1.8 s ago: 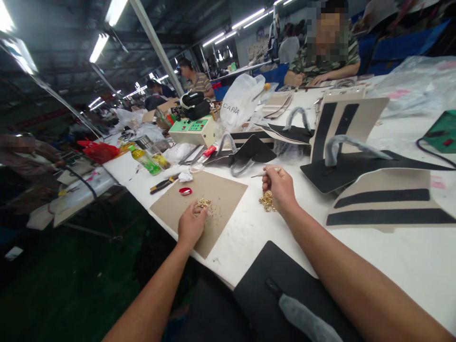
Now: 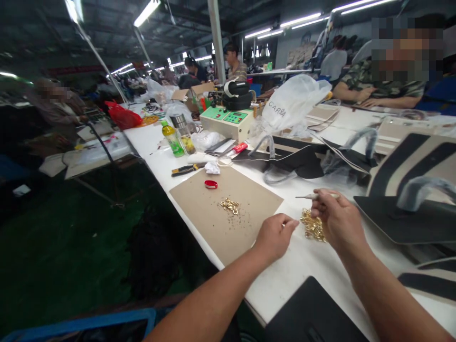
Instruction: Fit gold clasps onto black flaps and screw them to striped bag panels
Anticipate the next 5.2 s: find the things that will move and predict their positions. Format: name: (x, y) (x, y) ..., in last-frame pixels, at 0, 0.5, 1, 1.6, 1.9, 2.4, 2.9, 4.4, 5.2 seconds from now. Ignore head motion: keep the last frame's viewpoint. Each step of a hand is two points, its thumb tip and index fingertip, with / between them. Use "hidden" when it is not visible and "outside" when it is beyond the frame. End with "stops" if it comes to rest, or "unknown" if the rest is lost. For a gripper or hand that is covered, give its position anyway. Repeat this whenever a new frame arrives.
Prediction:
small silver screwdriver: (316, 197) (228, 182) (218, 182) (222, 177) (246, 182) (301, 222) (304, 224) (348, 208) (323, 216)
gold clasp: hidden hidden hidden hidden hidden hidden hidden (307, 214) (288, 222)
left hand: (297, 222)/(297, 229) (271, 233)/(275, 240) (268, 242)/(271, 247) (267, 237)/(271, 243) (268, 231)/(272, 233) (277, 229)/(276, 229) (280, 232)/(279, 230) (304, 219)/(306, 212) (292, 223)/(286, 223)
right hand: (316, 191)/(313, 192) (221, 184)/(226, 182) (214, 185)/(214, 183) (217, 179)/(220, 179) (246, 179)/(250, 181) (306, 216)/(302, 219) (305, 217)/(302, 223) (351, 201)/(347, 208) (327, 208)/(323, 214)

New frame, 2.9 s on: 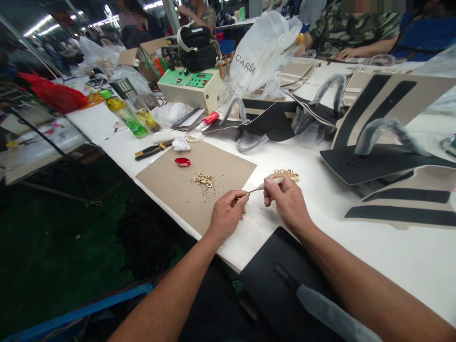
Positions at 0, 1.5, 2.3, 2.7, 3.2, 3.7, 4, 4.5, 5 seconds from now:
small silver screwdriver: (266, 185) (308, 164) (285, 175) (273, 185) (272, 187) (272, 189) (270, 188) (264, 189) (299, 169)
gold clasp: hidden (275, 177) (256, 187) (253, 195) (254, 197) (255, 198) (254, 200) (243, 197) (208, 184)
left hand: (247, 198)/(248, 196) (272, 182)/(274, 175) (259, 187)/(254, 188) (257, 197)/(249, 195) (257, 201)/(247, 187) (257, 201)/(248, 185) (254, 202)/(247, 184) (246, 199)/(233, 180) (212, 187)/(211, 173)
right hand: (266, 179)/(266, 185) (311, 156)/(308, 164) (289, 167)/(286, 173) (273, 178)/(272, 183) (270, 181)/(270, 186) (269, 183)/(270, 188) (264, 185)/(267, 190) (264, 188)/(260, 189) (304, 160)/(298, 167)

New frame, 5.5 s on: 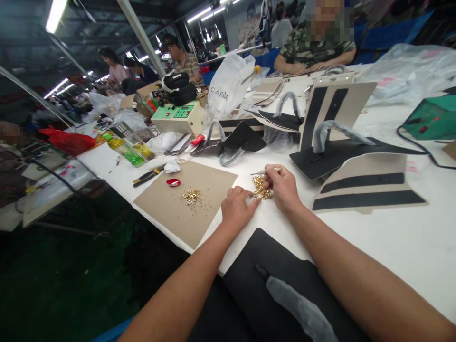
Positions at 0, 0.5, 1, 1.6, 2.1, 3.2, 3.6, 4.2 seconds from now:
small silver screwdriver: (265, 172) (245, 183) (237, 197) (237, 199) (238, 200) (238, 200) (239, 196) (254, 182)
gold clasp: hidden (234, 201) (225, 209) (227, 210) (228, 210) (229, 212) (226, 211) (200, 203)
left hand: (258, 200)/(254, 197) (236, 203)/(237, 199) (229, 213)/(227, 209) (229, 213)/(221, 201) (228, 214)/(222, 200) (228, 215)/(223, 199) (227, 213)/(219, 199) (208, 204)/(207, 196)
right hand: (266, 165)/(267, 170) (246, 178)/(247, 182) (231, 197)/(236, 195) (232, 196)/(236, 200) (231, 199)/(235, 201) (231, 197)/(239, 204) (233, 191)/(238, 197) (250, 173)/(253, 182)

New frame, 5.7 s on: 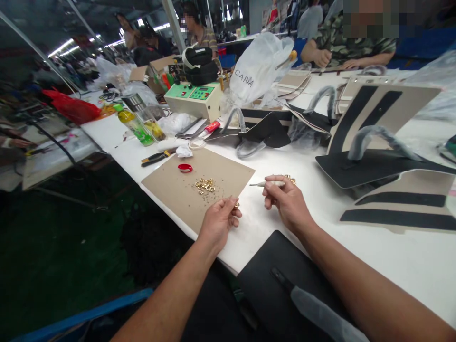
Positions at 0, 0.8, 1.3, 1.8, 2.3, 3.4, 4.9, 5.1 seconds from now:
small silver screwdriver: (269, 184) (258, 190) (260, 189) (260, 190) (257, 191) (261, 194) (258, 197) (258, 197)
gold clasp: (237, 204) (249, 202) (250, 204) (248, 202) (247, 203) (246, 204) (241, 199) (241, 199)
left hand: (240, 197)/(238, 202) (255, 206)/(251, 201) (254, 208)/(252, 199) (252, 206)/(250, 202) (251, 206)/(249, 200) (249, 206)/(247, 202) (245, 201)/(242, 201) (245, 201)/(241, 201)
right hand: (266, 183)/(266, 181) (250, 199)/(254, 187) (250, 198)/(255, 186) (251, 198)/(255, 188) (249, 200)/(252, 189) (260, 189)/(260, 196) (253, 196)/(256, 197) (252, 196)/(256, 197)

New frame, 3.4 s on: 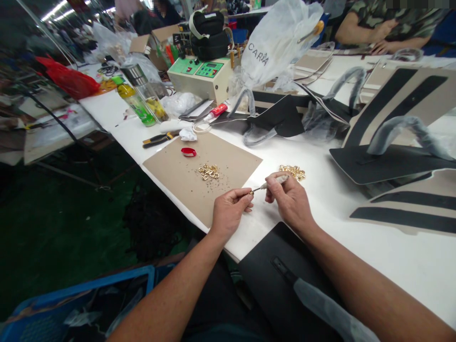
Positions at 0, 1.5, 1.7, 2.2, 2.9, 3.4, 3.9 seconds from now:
right hand: (269, 178)/(268, 185) (261, 185)/(264, 186) (260, 185)/(263, 186) (261, 186)/(265, 188) (264, 187)/(267, 188) stops

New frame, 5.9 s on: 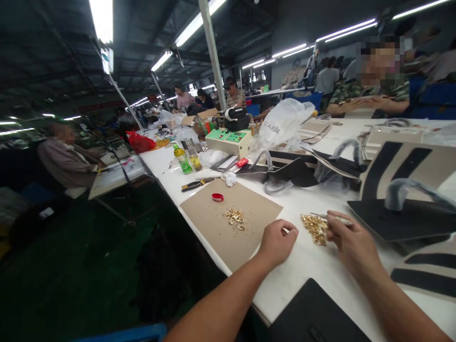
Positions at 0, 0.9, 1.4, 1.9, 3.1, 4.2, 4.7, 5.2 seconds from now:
small silver screwdriver: (331, 219) (221, 190) (218, 189) (235, 192) (262, 227) (270, 222) (322, 186) (333, 181)
gold clasp: hidden hidden (225, 250) (239, 234) (250, 237) (248, 234) hidden hidden
left hand: (295, 232)/(296, 232) (230, 246)/(239, 247) (224, 253)/(234, 249) (236, 237)/(245, 234) (250, 241)/(253, 242) (248, 236)/(250, 239) (276, 228)/(277, 223) (309, 225)/(311, 222)
right hand: (326, 216)/(326, 214) (214, 194)/(218, 194) (213, 191)/(218, 193) (233, 188)/(236, 191) (257, 224)/(261, 228) (266, 218)/(268, 225) (319, 180)/(321, 184) (331, 174)/(333, 179)

